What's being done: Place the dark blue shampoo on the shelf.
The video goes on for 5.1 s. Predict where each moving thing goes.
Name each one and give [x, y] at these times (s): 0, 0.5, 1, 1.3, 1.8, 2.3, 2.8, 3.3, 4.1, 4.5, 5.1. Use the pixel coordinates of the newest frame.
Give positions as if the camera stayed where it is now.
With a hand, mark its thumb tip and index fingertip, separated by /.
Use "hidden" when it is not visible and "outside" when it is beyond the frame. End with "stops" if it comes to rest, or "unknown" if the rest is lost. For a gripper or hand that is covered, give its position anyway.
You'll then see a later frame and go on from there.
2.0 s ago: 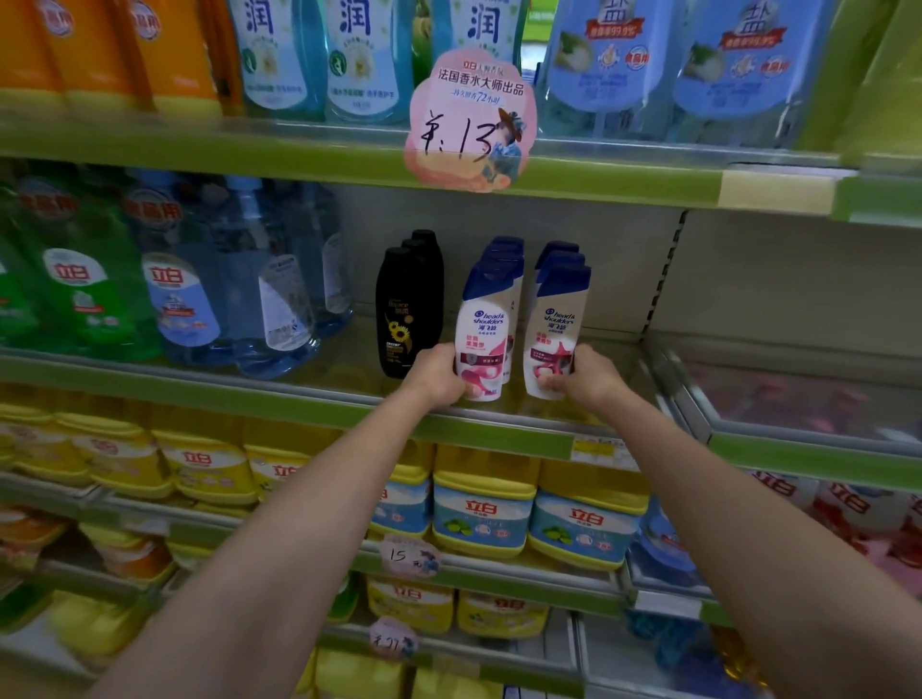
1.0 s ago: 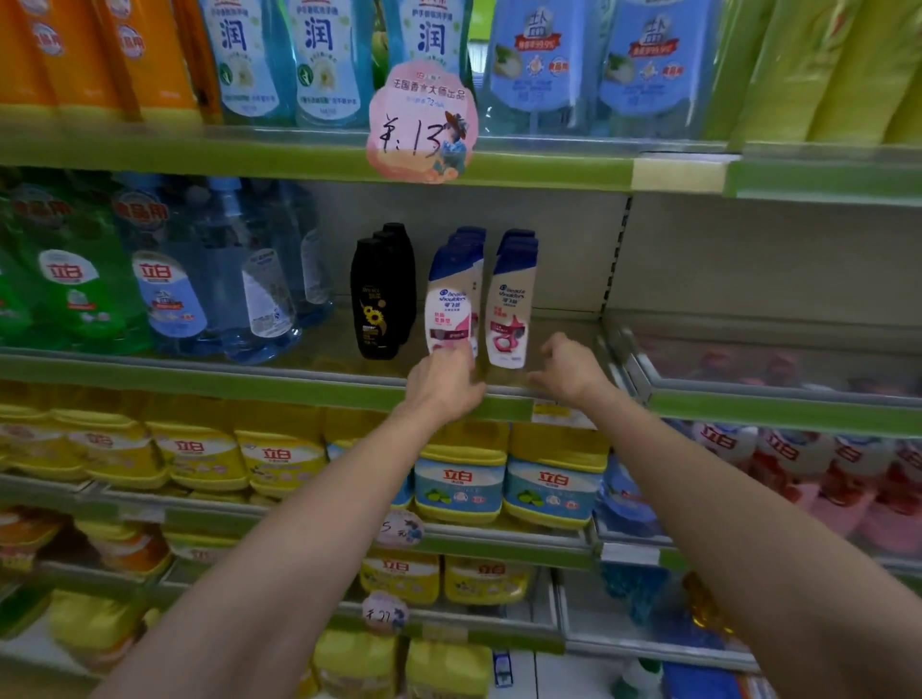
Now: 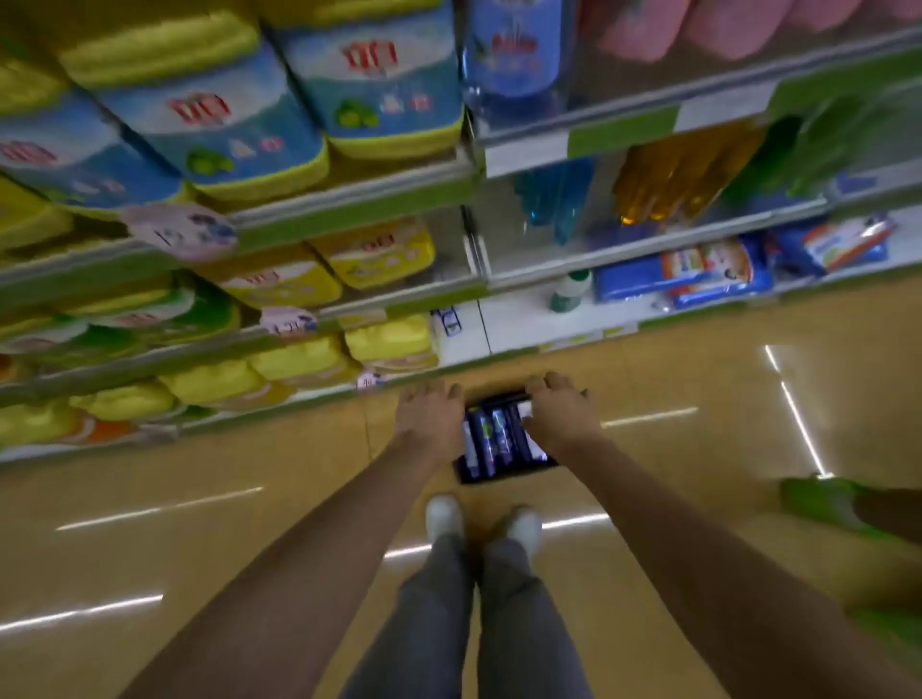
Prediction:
dark blue Clear bottle with green motif: [486, 441] [486, 441] [486, 441] [486, 441] [497, 451] [477, 422] [459, 383] [387, 324] outside outside hidden
black shampoo bottle: [549, 418] [549, 418] [549, 418] [549, 418] [555, 408] [541, 431] [548, 405] [516, 328] outside outside hidden
left hand: [453, 429]/[449, 389] [462, 473]/[457, 451] [481, 456]/[486, 434] [492, 443]/[505, 434] [479, 453]/[488, 424] [474, 443]/[465, 404] [477, 402]/[451, 378] [421, 314]/[398, 297] outside unknown
right hand: [527, 413]/[531, 376] [510, 467]/[520, 449] [538, 449]/[535, 429] [549, 433]/[526, 423] [550, 431]/[531, 415] [536, 430]/[533, 416] [530, 404]/[551, 391] [458, 327]/[486, 295] outside unknown

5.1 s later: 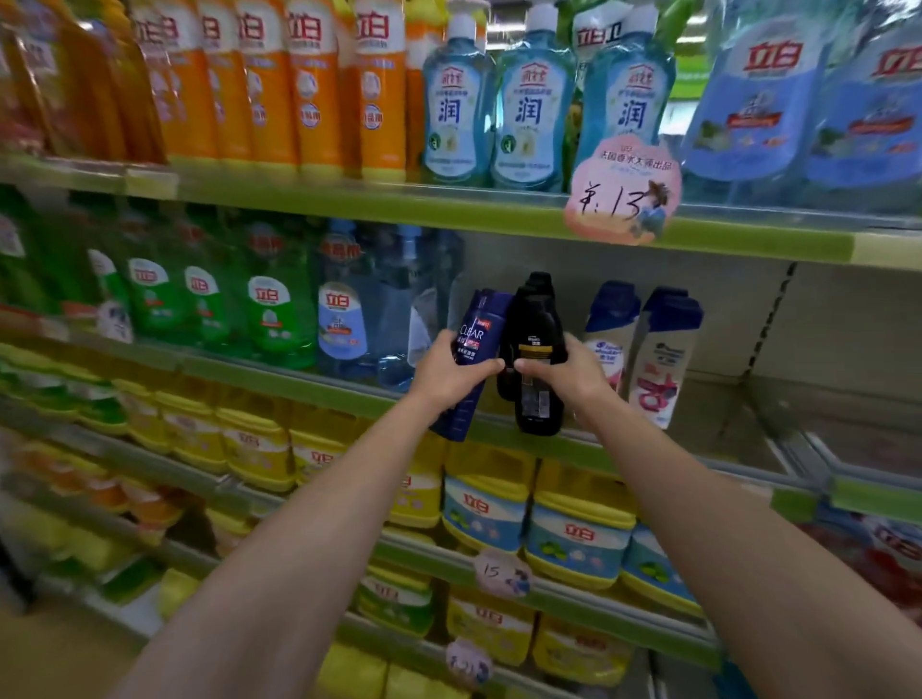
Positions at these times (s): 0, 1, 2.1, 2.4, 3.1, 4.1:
dark blue Clear bottle with green motif: [471, 360] [468, 371] [471, 364] [468, 364] [467, 370] [649, 434]
black shampoo bottle: [537, 365] [524, 354] [538, 361] [521, 359] stops
left hand: [501, 358]/[470, 343] [496, 371]/[468, 350] [499, 362]/[470, 342] [497, 362]/[466, 342] [496, 371]/[465, 347] [700, 441]/[640, 401]
right hand: [512, 360]/[534, 341] [500, 364]/[524, 342] [508, 347]/[554, 326] [506, 347]/[535, 333] [511, 354]/[532, 348] [647, 468]/[645, 439]

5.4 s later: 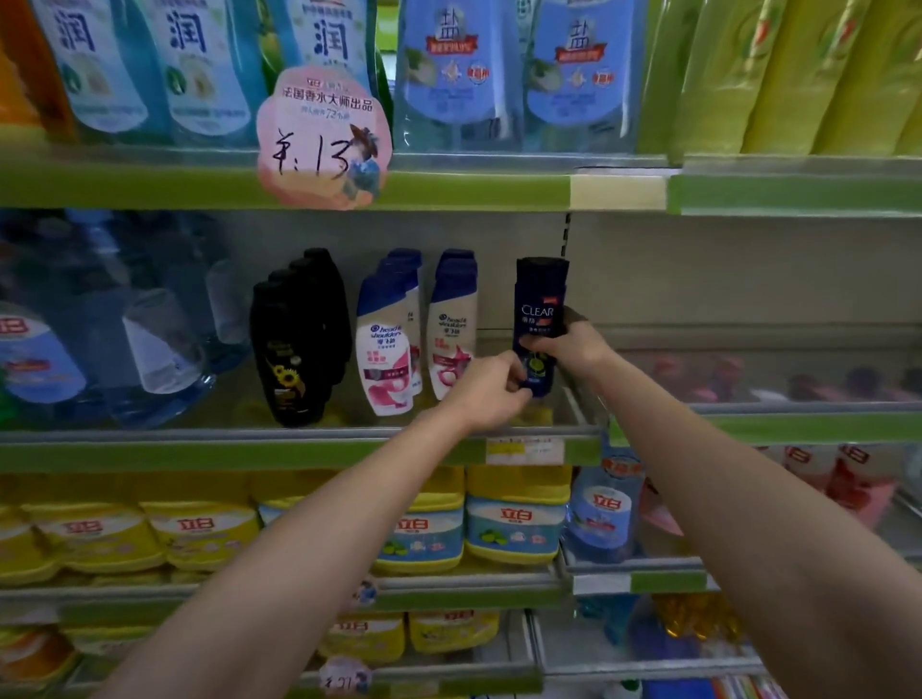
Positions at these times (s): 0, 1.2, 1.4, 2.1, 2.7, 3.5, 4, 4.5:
dark blue Clear bottle with green motif: [539, 326] [518, 308] stops
left hand: [529, 386]/[525, 370] [536, 389]/[533, 369] [548, 394]/[544, 372] [543, 632]/[530, 598] outside outside outside outside
right hand: [521, 341]/[535, 319] [539, 373]/[557, 361] [552, 387]/[563, 352] [570, 656]/[577, 602] outside outside outside outside

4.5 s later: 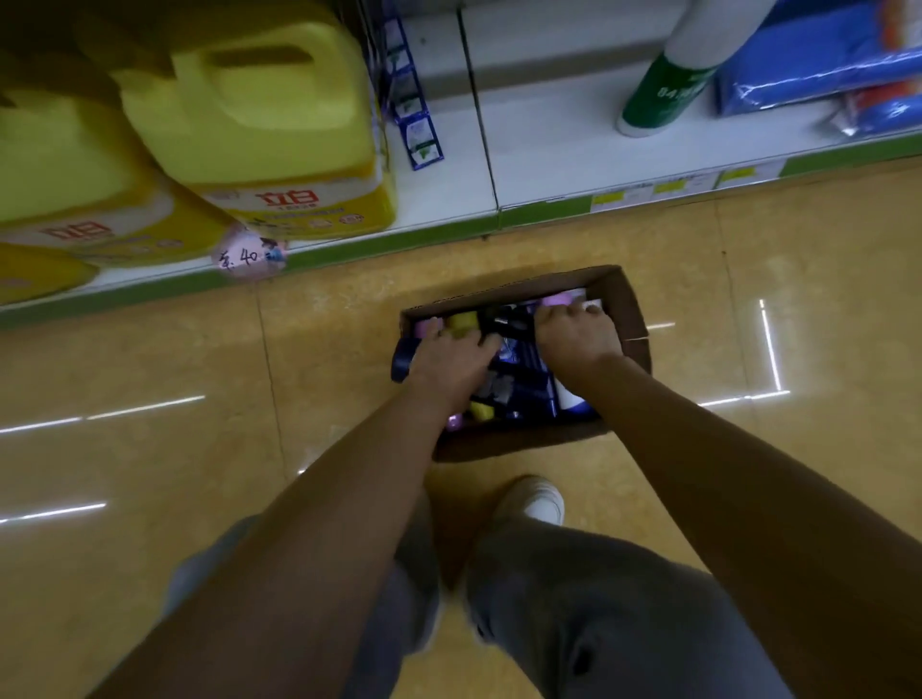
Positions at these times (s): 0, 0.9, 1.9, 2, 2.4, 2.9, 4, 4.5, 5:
black shampoo bottle: [533, 319] outside hidden hidden hidden hidden hidden hidden hidden

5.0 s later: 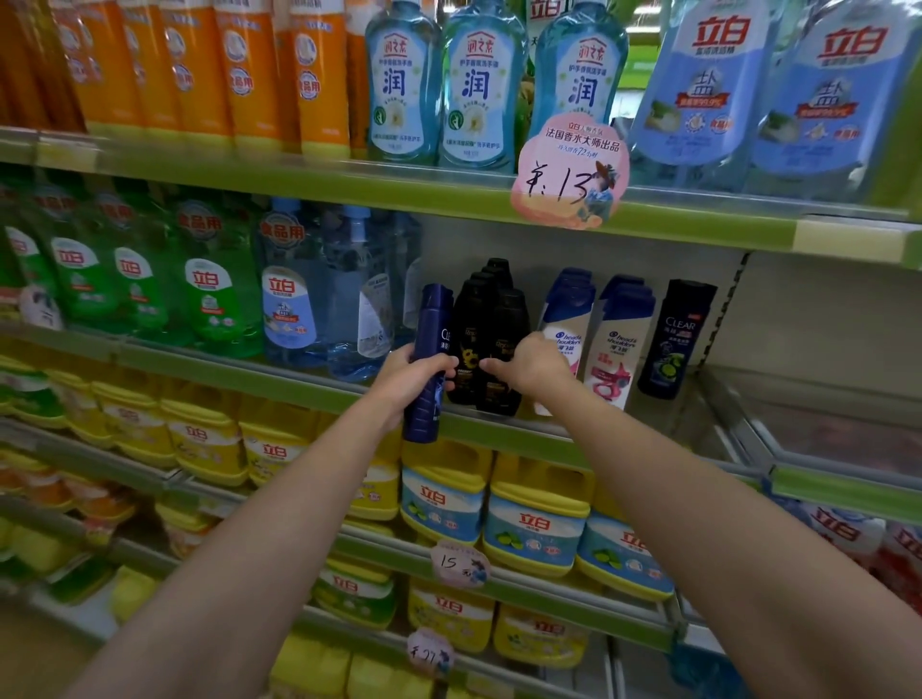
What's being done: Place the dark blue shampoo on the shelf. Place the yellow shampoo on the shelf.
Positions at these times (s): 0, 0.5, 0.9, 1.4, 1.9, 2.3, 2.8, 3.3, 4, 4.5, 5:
dark blue Clear bottle with blue motif: [428, 363] [433, 362] [494, 384] [650, 414] [758, 399] [706, 365] [683, 351] [683, 353] [683, 353] hidden hidden
left hand: [456, 363]/[446, 352] [461, 365]/[451, 351] [517, 386]/[509, 369] [675, 424]/[659, 400] [723, 444]/[697, 418] [684, 430]/[670, 410] [670, 424]/[658, 405] [699, 438]/[683, 414] [704, 659]/[686, 610] outside outside
right hand: [481, 358]/[520, 358] [506, 370]/[537, 383] [527, 405]/[540, 407] [642, 453]/[621, 415] [728, 421]/[735, 400] [682, 386]/[693, 380] [663, 375]/[678, 363] [708, 430]/[725, 398] [709, 664]/[722, 620] outside outside

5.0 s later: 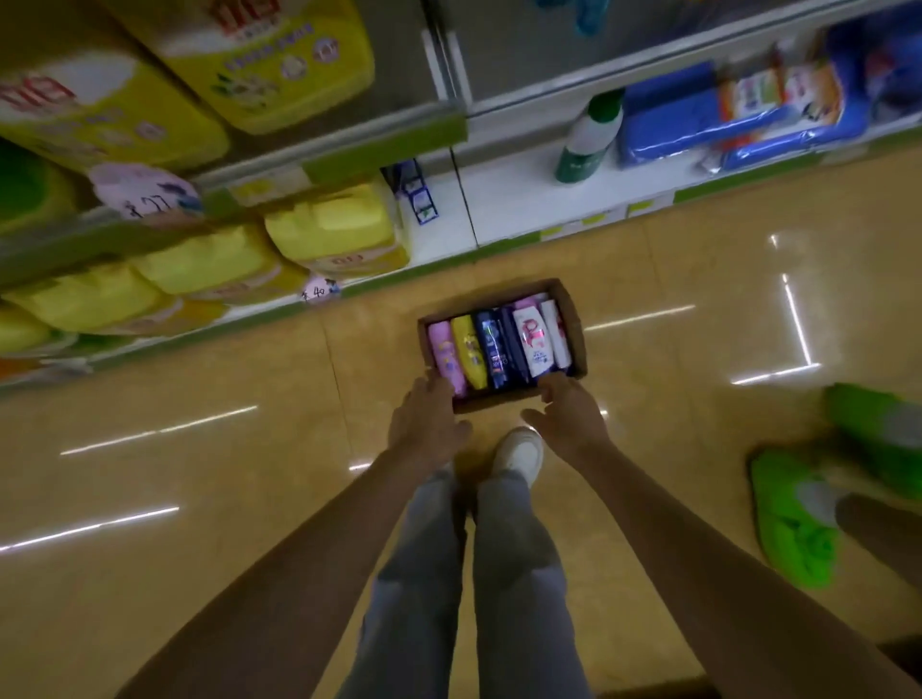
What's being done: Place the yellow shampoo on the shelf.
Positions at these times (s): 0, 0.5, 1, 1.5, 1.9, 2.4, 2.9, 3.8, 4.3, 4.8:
dark blue Clear bottle with green motif: [513, 346] [513, 346] [513, 346] [513, 346] [510, 347] [488, 349] [456, 332] hidden hidden hidden
white shampoo bottle with blue cap: [534, 342] [534, 342] [534, 342] [544, 359] [540, 351] [537, 359] [539, 344] [636, 31] hidden hidden
left hand: [466, 420]/[450, 388] [482, 388]/[475, 369] [509, 353]/[525, 326] [496, 344]/[509, 329] [509, 349]/[524, 331] [491, 357]/[476, 341] [494, 337]/[454, 311] outside unknown
right hand: [524, 415]/[540, 393] [533, 373]/[529, 361] [537, 344]/[515, 319] [539, 354]/[533, 330] [536, 343]/[526, 325] [540, 351]/[537, 333] [539, 359]/[551, 328] [566, 105]/[595, 32] unknown

